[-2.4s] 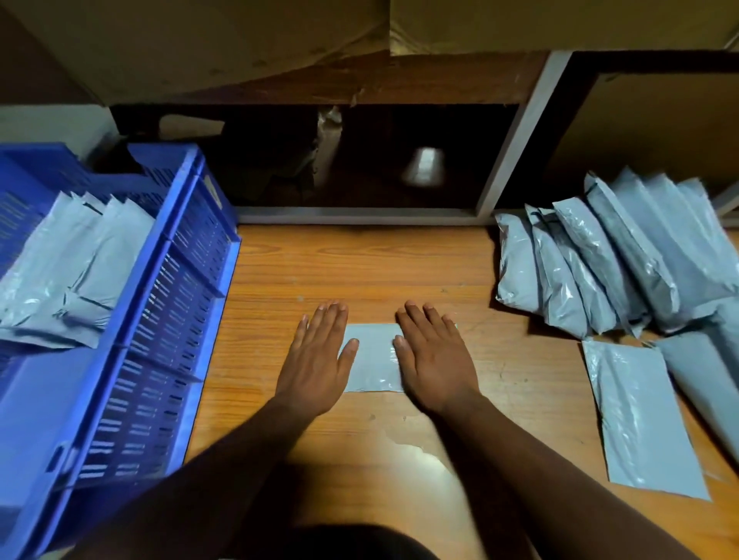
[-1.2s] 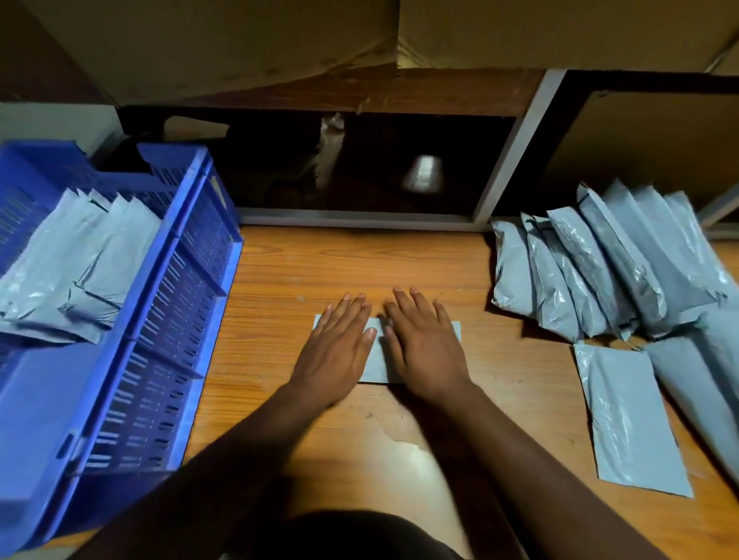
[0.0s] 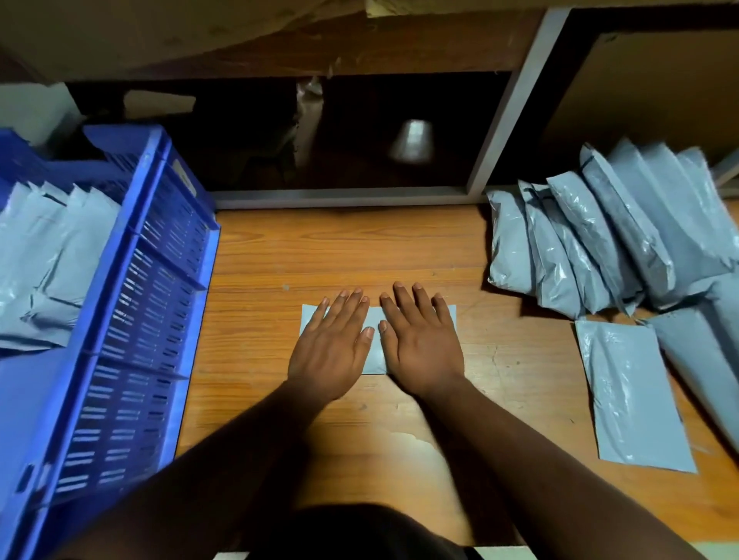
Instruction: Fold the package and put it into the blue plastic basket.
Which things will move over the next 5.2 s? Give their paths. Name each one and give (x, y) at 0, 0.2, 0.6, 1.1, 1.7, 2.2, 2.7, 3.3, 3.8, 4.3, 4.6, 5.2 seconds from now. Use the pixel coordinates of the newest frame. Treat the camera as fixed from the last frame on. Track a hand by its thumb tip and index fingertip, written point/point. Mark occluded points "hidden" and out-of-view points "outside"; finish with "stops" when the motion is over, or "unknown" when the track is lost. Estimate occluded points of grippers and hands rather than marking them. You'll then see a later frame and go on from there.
small gray plastic mailer package: (376, 338) (377, 338) (375, 340) (384, 348) (378, 345) (378, 387) (301, 315) outside (48, 258) (83, 255) (76, 262) (96, 263)
left hand: (368, 329)/(362, 300) (369, 326)/(363, 298) (349, 331)/(336, 293) (354, 332)/(337, 293) (375, 336)/(366, 303) (348, 376)/(333, 340) (247, 296)/(250, 281) outside (57, 272)/outside (67, 275)/(62, 264) (47, 275)/(51, 270) (28, 258)/(12, 232)
right hand: (388, 324)/(389, 299) (387, 323)/(388, 297) (407, 326)/(411, 295) (423, 321)/(432, 288) (387, 332)/(388, 304) (420, 375)/(419, 338) (384, 315)/(368, 287) (2, 259)/(6, 224) (57, 293)/(88, 259) (84, 259)/(105, 276) (55, 233)/(97, 254) (84, 244)/(123, 237)

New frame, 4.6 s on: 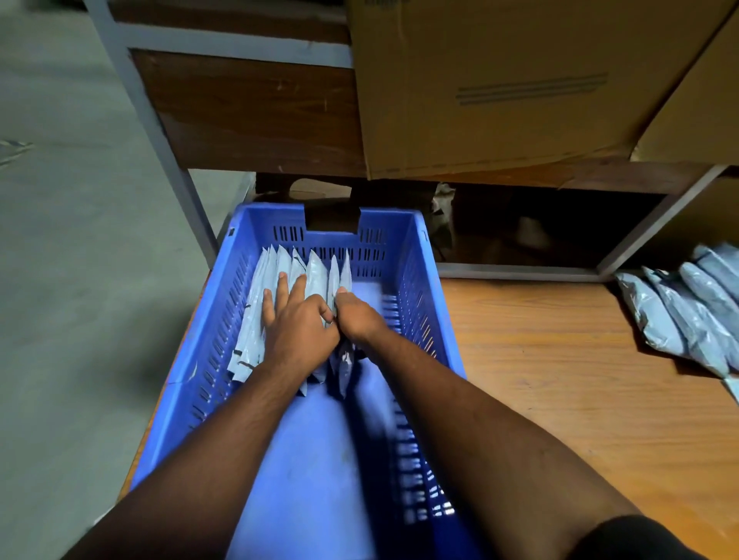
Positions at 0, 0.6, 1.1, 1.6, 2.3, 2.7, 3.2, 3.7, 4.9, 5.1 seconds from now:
flat gray plastic mailer package: (732, 388) (732, 388) (732, 388) (732, 388) (732, 388) outside (595, 400) (567, 390) stops
left hand: (326, 322)/(331, 317) (320, 306)/(281, 284) (323, 323)/(280, 281) (363, 273)/(360, 241) outside outside (621, 391)/(606, 371) (616, 374)/(576, 350) (607, 369)/(574, 349) (605, 370)/(573, 349)
right hand: (338, 287)/(332, 307) (334, 298)/(342, 294) (335, 284)/(341, 288) (406, 224)/(390, 221) outside outside (665, 425)/(638, 389) (608, 374)/(583, 353) (602, 369)/(582, 347) (601, 370)/(580, 348)

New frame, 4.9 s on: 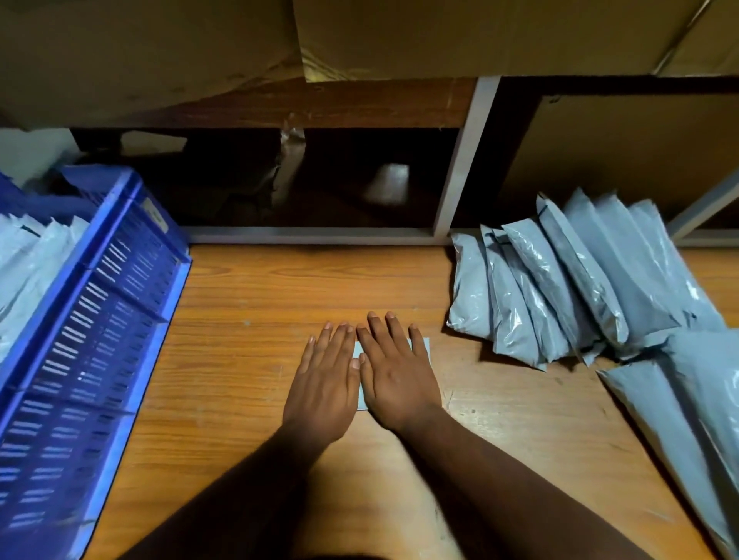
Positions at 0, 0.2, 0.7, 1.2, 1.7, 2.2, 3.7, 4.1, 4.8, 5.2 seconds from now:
flat gray plastic mailer package: (364, 373) (364, 372) (365, 381) (362, 356) (358, 369) (356, 366) (361, 369) (359, 366) (359, 373) (361, 382)
left hand: (354, 358)/(349, 330) (355, 358)/(350, 330) (346, 365)/(346, 339) (327, 385)/(336, 367) (348, 363)/(341, 334) (348, 363)/(342, 335) (356, 355)/(352, 321) (349, 357)/(347, 325) (336, 369)/(317, 327) (341, 398)/(324, 347)
right hand: (367, 356)/(365, 327) (366, 356)/(363, 328) (393, 363)/(393, 338) (407, 374)/(398, 363) (359, 359)/(358, 330) (361, 359)/(358, 329) (376, 351)/(379, 319) (362, 357)/(364, 326) (394, 368)/(403, 328) (385, 392)/(400, 347)

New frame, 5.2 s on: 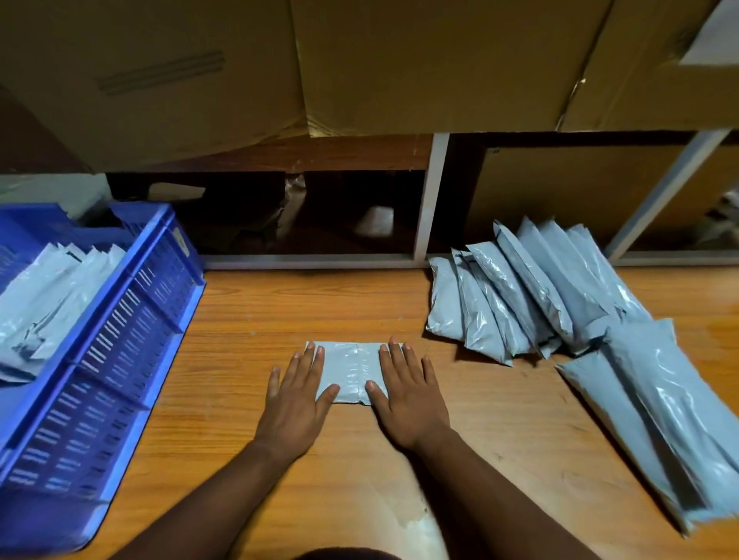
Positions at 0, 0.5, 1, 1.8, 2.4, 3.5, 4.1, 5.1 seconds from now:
flat gray plastic mailer package: (352, 372) (353, 369) (352, 386) (47, 252) (51, 314) (93, 311) (86, 291) (86, 291)
puffy gray plastic mailer package: (676, 404) (676, 404) (676, 404) hidden hidden hidden hidden (640, 397)
left hand: (335, 385)/(320, 346) (339, 382)/(335, 354) (337, 370)/(330, 352) (17, 212)/(15, 175) (64, 326)/(32, 275) (53, 307)/(19, 279) (88, 268)/(106, 245) (622, 416)/(641, 389)
right hand: (373, 382)/(386, 346) (358, 377)/(363, 349) (373, 394)/(386, 368) (96, 271)/(111, 274) (79, 298)/(91, 283) (96, 294)/(115, 285) (91, 276)/(79, 262) (651, 418)/(717, 402)

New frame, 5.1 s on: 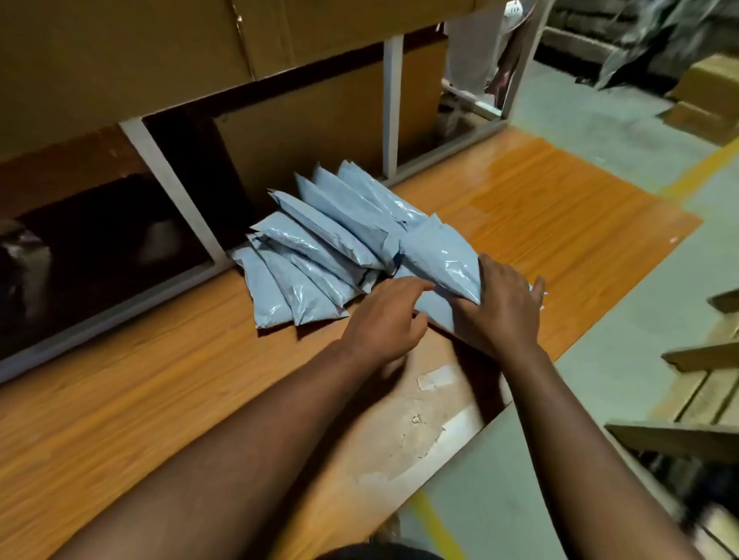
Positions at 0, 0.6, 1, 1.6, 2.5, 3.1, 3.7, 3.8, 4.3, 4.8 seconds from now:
puffy gray plastic mailer package: (462, 274) (249, 401) (210, 413) (215, 409) (217, 402) stops
left hand: (425, 312)/(430, 282) (225, 388)/(218, 366) (183, 413)/(174, 398) (184, 406)/(174, 389) (187, 394)/(178, 378) (188, 395)/(177, 376) (189, 387)/(178, 368) (192, 389)/(180, 374) (188, 388)/(172, 369) (193, 397)/(187, 383)
right hand: (451, 297)/(483, 260) (262, 426)/(255, 371) (209, 409)/(201, 372) (204, 398)/(199, 376) (201, 392)/(200, 373) (203, 392)/(197, 368) (221, 381)/(217, 362) (223, 382)/(218, 362) (219, 379)/(214, 358) (207, 393)/(201, 370)

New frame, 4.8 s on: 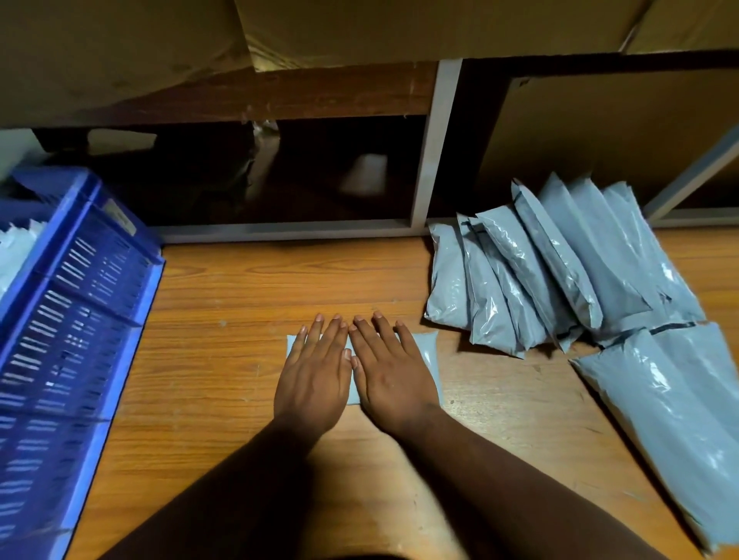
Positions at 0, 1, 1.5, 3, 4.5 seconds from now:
puffy gray plastic mailer package: (360, 368) (354, 373) (356, 373) (357, 376) (360, 383)
left hand: (346, 354)/(340, 332) (339, 347)/(334, 319) (343, 353)/(334, 325) (342, 357)/(336, 329) (338, 373)/(326, 336)
right hand: (358, 357)/(357, 328) (361, 359)/(358, 330) (367, 358)/(365, 329) (356, 359)/(354, 331) (388, 369)/(387, 338)

